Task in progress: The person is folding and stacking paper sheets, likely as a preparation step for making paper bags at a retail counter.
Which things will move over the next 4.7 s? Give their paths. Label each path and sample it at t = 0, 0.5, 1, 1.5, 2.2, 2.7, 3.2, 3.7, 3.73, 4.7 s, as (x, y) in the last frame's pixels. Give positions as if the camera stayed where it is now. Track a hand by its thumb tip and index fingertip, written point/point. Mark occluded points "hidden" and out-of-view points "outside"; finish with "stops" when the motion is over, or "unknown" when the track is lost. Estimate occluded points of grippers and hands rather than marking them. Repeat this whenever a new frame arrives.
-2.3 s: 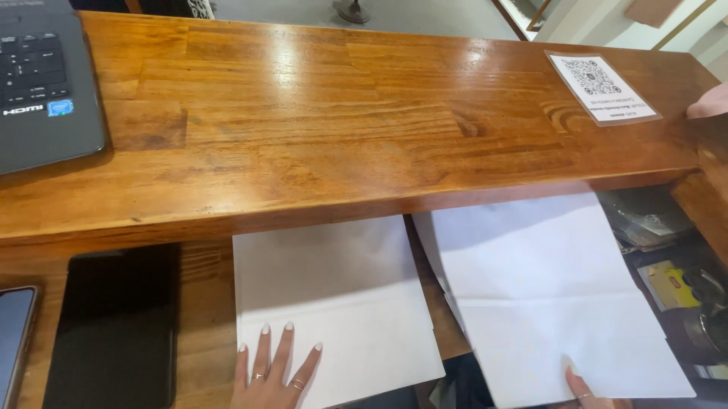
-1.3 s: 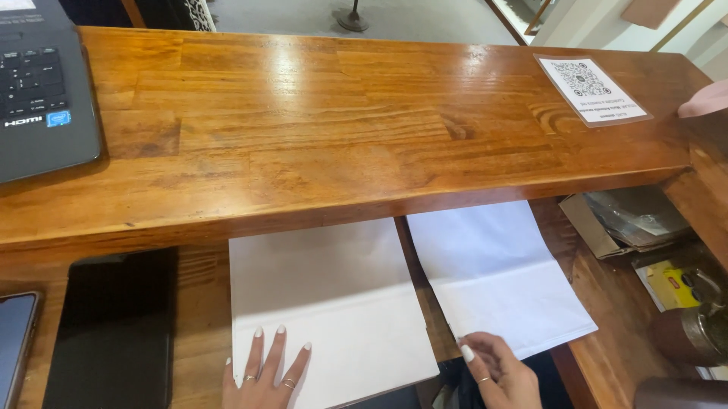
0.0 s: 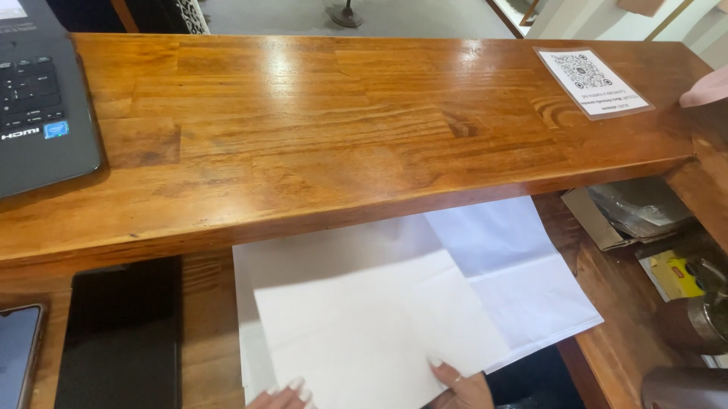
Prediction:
white paper bag: (373, 318) (523, 277) (502, 279) (503, 279) (503, 279) (503, 279) hidden hidden hidden hidden
white paper bag: (250, 329) (250, 329) (250, 329) (250, 329) (329, 315) (346, 323) (515, 291) (503, 278) (501, 278) (477, 288)
left hand: outside/(309, 390) outside/(327, 343) outside/(325, 346) outside/(308, 353) outside/(324, 396) outside outside/(335, 355) outside/(331, 357) outside/(329, 357) (288, 385)/(298, 348)
right hand: (435, 360)/(446, 333) (569, 326)/(572, 312) (557, 325)/(593, 313) (435, 372)/(441, 337) (385, 370)/(396, 333) (408, 365)/(420, 334) (556, 353)/(550, 336) (582, 314)/(633, 320) (580, 316)/(630, 319) (422, 378)/(435, 336)

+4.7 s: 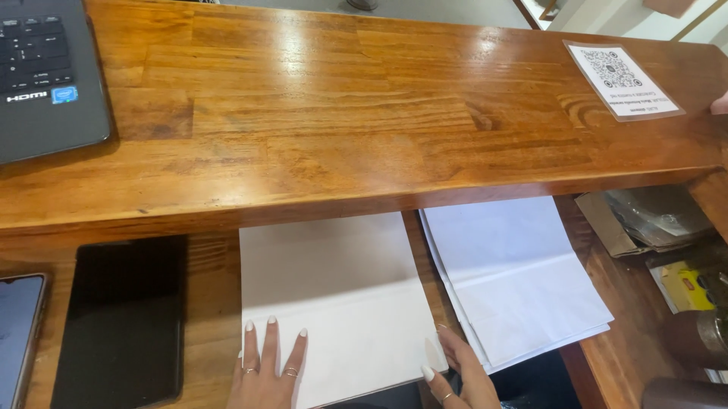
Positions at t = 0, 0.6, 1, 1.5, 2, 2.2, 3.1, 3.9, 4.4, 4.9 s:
white paper bag: (337, 302) (338, 304) (338, 303) (344, 309) (440, 318) (518, 293) (513, 279) (513, 279) (513, 279) hidden
white paper bag: hidden hidden hidden hidden (331, 305) (331, 305) (331, 305) (336, 305) (353, 312) (503, 283)
left hand: (290, 366)/(302, 331) outside/(299, 334) (280, 393)/(293, 349) (336, 405)/(339, 393) (310, 390)/(285, 367) (342, 385)/(331, 335) (352, 403)/(331, 330) (330, 383)/(331, 366) outside/(291, 394) (333, 381)/(319, 348)
right hand: (426, 369)/(440, 328) (465, 380)/(456, 336) (496, 350)/(481, 317) (399, 352)/(398, 326) (484, 352)/(483, 351) (549, 349)/(543, 337) (506, 340)/(506, 330) (425, 352)/(412, 342) (419, 354)/(420, 346) (563, 342)/(558, 326)

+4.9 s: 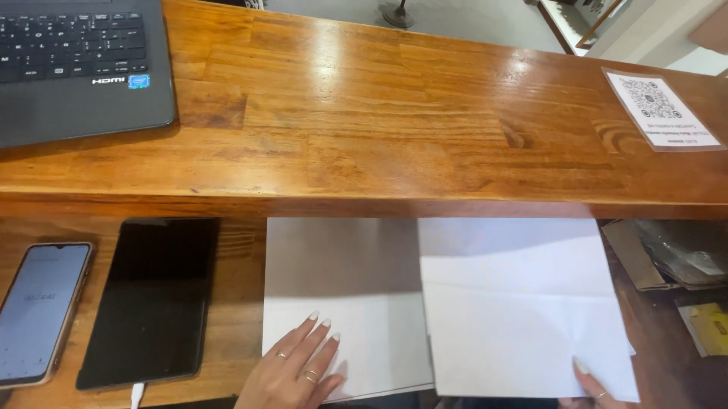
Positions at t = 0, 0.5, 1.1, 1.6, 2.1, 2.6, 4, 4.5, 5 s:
white paper bag: (521, 304) (534, 299) (536, 296) (536, 296) (536, 296) (536, 296) hidden hidden hidden
white paper bag: (345, 304) (345, 304) (345, 304) (345, 304) (345, 304) (346, 296) (545, 292) (537, 292) (530, 296)
left hand: (347, 379)/(337, 345) (355, 402)/(347, 338) (347, 387)/(350, 336) (342, 373)/(352, 337) (363, 405)/(351, 327) (352, 365)/(347, 341) (386, 402)/(372, 379) (366, 395)/(358, 344) (367, 365)/(366, 360)
right hand: (580, 370)/(576, 355) (620, 336)/(641, 339) (549, 399)/(545, 363) (428, 385)/(440, 337) (492, 371)/(463, 330) (478, 360)/(442, 335) (602, 347)/(609, 330) (618, 329)/(649, 345) (607, 386)/(606, 388)

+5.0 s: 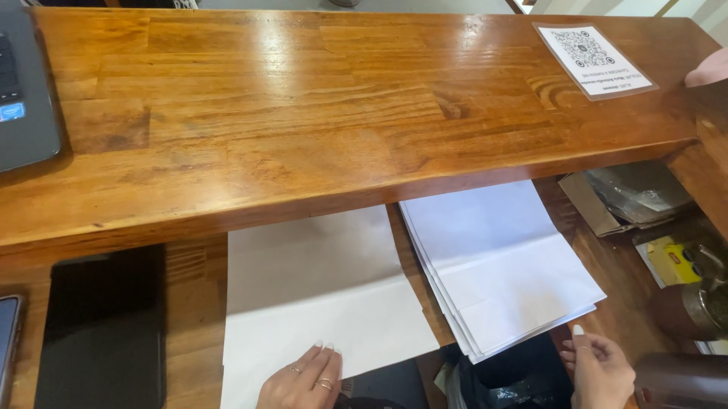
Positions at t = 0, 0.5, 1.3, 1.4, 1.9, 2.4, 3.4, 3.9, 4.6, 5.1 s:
white paper bag: (497, 261) (497, 264) (497, 260) (500, 261) (501, 262) (500, 259) (502, 259) (513, 266) (335, 305) (306, 312)
left hand: (338, 361)/(337, 357) (372, 392)/(365, 332) (357, 391)/(340, 336) (356, 395)/(340, 337) (348, 390)/(335, 340) (334, 384)/(339, 355) (349, 392)/(346, 362) (351, 395)/(351, 343) (263, 323)/(232, 277) (231, 318)/(207, 282)
right hand: (577, 336)/(576, 337) (542, 321)/(531, 340) (544, 313)/(549, 299) (546, 309)/(552, 288) (567, 308)/(569, 296) (563, 299)/(572, 290) (576, 290)/(583, 280) (558, 304)/(581, 284) (416, 352)/(421, 325) (403, 345)/(413, 321)

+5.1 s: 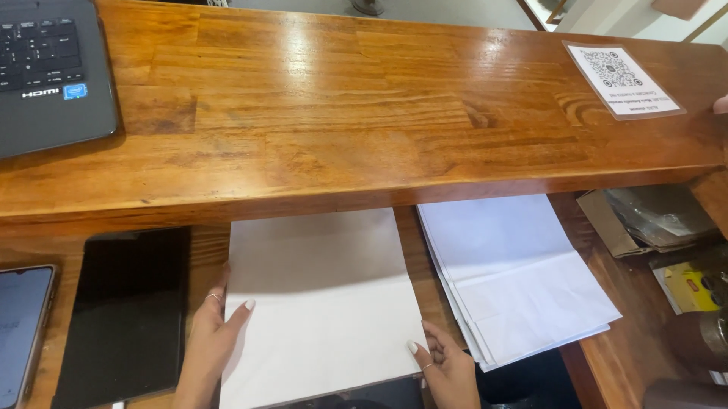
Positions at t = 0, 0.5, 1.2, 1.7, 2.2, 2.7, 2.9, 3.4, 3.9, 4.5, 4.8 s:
white paper bag: (514, 273) (514, 273) (514, 273) (514, 265) (515, 263) (512, 290) (433, 304) (321, 305) (323, 299) (326, 289) (326, 289)
left hand: (249, 304)/(227, 267) (246, 312)/(213, 267) (300, 344)/(285, 308) (304, 346)/(304, 322) (312, 354)/(316, 329) (343, 350)/(356, 327) (350, 339)/(336, 306) (246, 304)/(247, 275) (246, 309)/(225, 295) (292, 329)/(268, 290) (314, 346)/(307, 322)
right hand: (413, 346)/(423, 323) (435, 351)/(444, 323) (573, 358)/(588, 350) (549, 340)/(581, 336) (551, 315)/(557, 300) (526, 347)/(541, 332) (449, 349)/(461, 334) (419, 347)/(428, 315) (413, 354)/(417, 316) (557, 348)/(566, 344) (538, 345)/(521, 356)

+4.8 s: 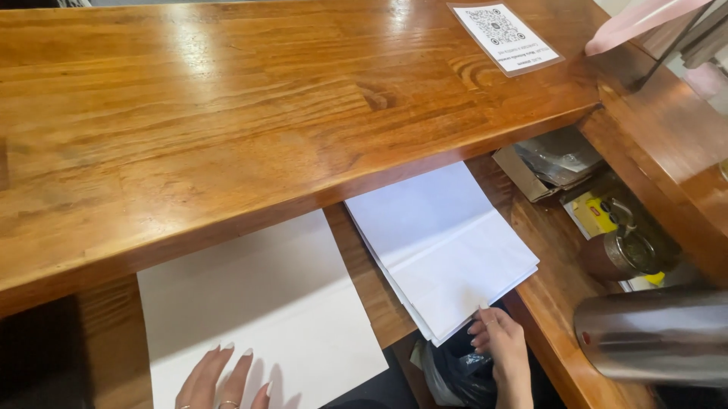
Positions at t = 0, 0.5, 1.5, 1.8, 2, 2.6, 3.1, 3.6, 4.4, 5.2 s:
white paper bag: (441, 244) (446, 240) (449, 237) (448, 239) (463, 245) (309, 314) (250, 339) (257, 334) (259, 321) (259, 321)
left hand: (264, 379)/(249, 356) (278, 395)/(274, 381) (281, 382)/(297, 371) (283, 384)/(298, 376) (292, 390)/(300, 368) (236, 365)/(203, 333) (158, 371)/(140, 347) (175, 373)/(144, 345) (206, 388)/(174, 352) (267, 389)/(267, 367)
right hand: (484, 306)/(472, 319) (498, 285)/(490, 302) (505, 267)/(519, 252) (488, 267)/(497, 249) (495, 279)/(504, 263) (373, 344)/(376, 315) (376, 342)/(374, 315) (384, 343)/(382, 317) (495, 320)/(507, 307) (488, 287)/(483, 278)

